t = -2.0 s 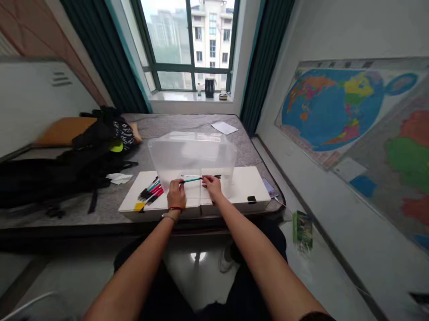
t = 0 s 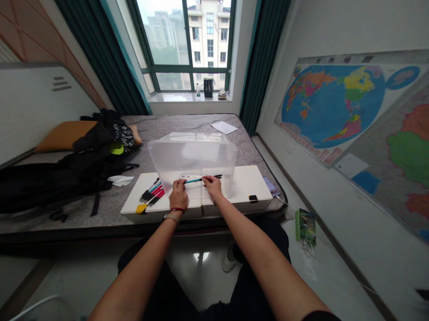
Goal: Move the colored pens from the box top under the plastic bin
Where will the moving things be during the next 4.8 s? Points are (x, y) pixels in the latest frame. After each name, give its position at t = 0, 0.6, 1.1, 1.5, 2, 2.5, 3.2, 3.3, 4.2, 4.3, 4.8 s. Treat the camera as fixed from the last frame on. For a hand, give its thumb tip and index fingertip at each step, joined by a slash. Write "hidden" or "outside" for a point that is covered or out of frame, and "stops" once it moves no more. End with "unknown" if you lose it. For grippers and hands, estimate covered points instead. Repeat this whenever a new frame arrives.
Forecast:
right hand: (202, 178)/(202, 178) (202, 178)/(201, 178) (203, 177)/(203, 180) (203, 176)/(202, 187) (203, 177)/(203, 181) (204, 177)/(203, 181) (203, 177)/(203, 184) (203, 177)/(202, 185) (205, 175)/(203, 184) (207, 174)/(205, 180) (204, 177)/(204, 179)

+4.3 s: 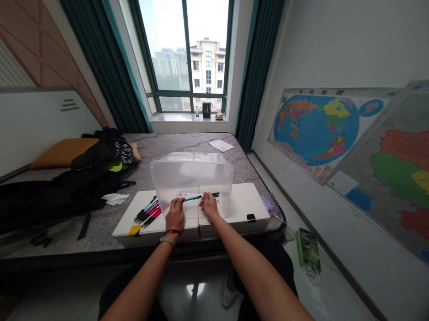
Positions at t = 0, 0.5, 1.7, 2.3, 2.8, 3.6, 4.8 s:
teal pen: (192, 198) (192, 198) (192, 196) (146, 210) (147, 204) hidden hidden
left hand: (182, 205)/(185, 198) (182, 205)/(186, 198) (185, 204)/(187, 198) (144, 226)/(141, 216) (142, 212)/(143, 208) (161, 212)/(158, 203) (184, 204)/(187, 198)
right hand: (206, 192)/(203, 198) (202, 195)/(202, 197) (207, 191)/(207, 190) (208, 188)/(201, 197) (206, 188)/(201, 197) (204, 190)/(201, 198) (194, 204)/(196, 206)

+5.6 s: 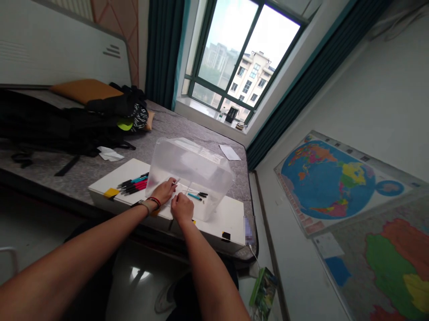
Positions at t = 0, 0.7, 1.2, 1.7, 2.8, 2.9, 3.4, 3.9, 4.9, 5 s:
left hand: (176, 185)/(177, 183) (184, 190)/(182, 190) (180, 186)/(179, 187) (175, 182)/(173, 184) (176, 184)/(175, 186) (176, 183)/(174, 185) (175, 182)/(173, 184) (174, 182)/(173, 184) (177, 184)/(176, 186) (177, 184)/(176, 186)
right hand: (176, 197)/(177, 199) (177, 198)/(178, 199) (176, 197)/(178, 199) (176, 197)/(178, 200) (194, 189)/(193, 186) (197, 188)/(195, 186) (189, 189)/(189, 188) (192, 190)/(192, 189) (191, 169)/(193, 171) (191, 168)/(193, 170)

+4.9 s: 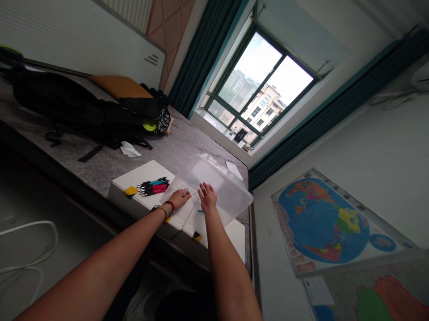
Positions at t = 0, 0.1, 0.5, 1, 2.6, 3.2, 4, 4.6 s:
black pen barrel: hidden hidden hidden hidden hidden hidden (210, 188) (206, 196)
right hand: (208, 184)/(209, 186) (208, 184)/(209, 186) (208, 185)/(209, 187) (207, 186)/(208, 188) (207, 202)/(211, 202) unknown

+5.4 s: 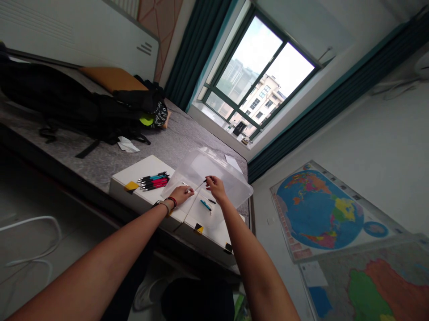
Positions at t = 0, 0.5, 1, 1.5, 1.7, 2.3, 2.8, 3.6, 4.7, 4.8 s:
black pen barrel: (206, 180) (200, 185) (199, 185) (199, 186) (199, 187) stops
right hand: (207, 177)/(205, 178) (200, 183)/(199, 184) (209, 198)/(213, 196) (207, 211)/(207, 207) (207, 208)/(207, 204) (213, 185)/(210, 181) (211, 186)/(208, 184) (211, 187)/(209, 185) (206, 188)/(203, 187) (206, 188)/(204, 187)

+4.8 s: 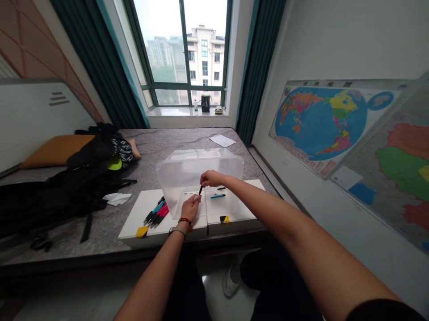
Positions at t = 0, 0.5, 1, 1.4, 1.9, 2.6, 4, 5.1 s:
black pen barrel: (201, 189) (202, 191) (202, 190) (202, 191) (206, 195) (211, 197) (211, 198) (209, 195)
left hand: (200, 197)/(200, 203) (201, 198)/(201, 204) (201, 197)/(201, 204) (202, 198)/(201, 204) (205, 202)/(204, 206) (208, 206)/(207, 208) stops
right hand: (204, 185)/(202, 185) (197, 185)/(205, 187) (204, 185)/(201, 185) (204, 186)/(204, 187) (204, 189)/(208, 192) (215, 191)/(213, 193) (214, 194)/(217, 196) (210, 196)/(210, 197)

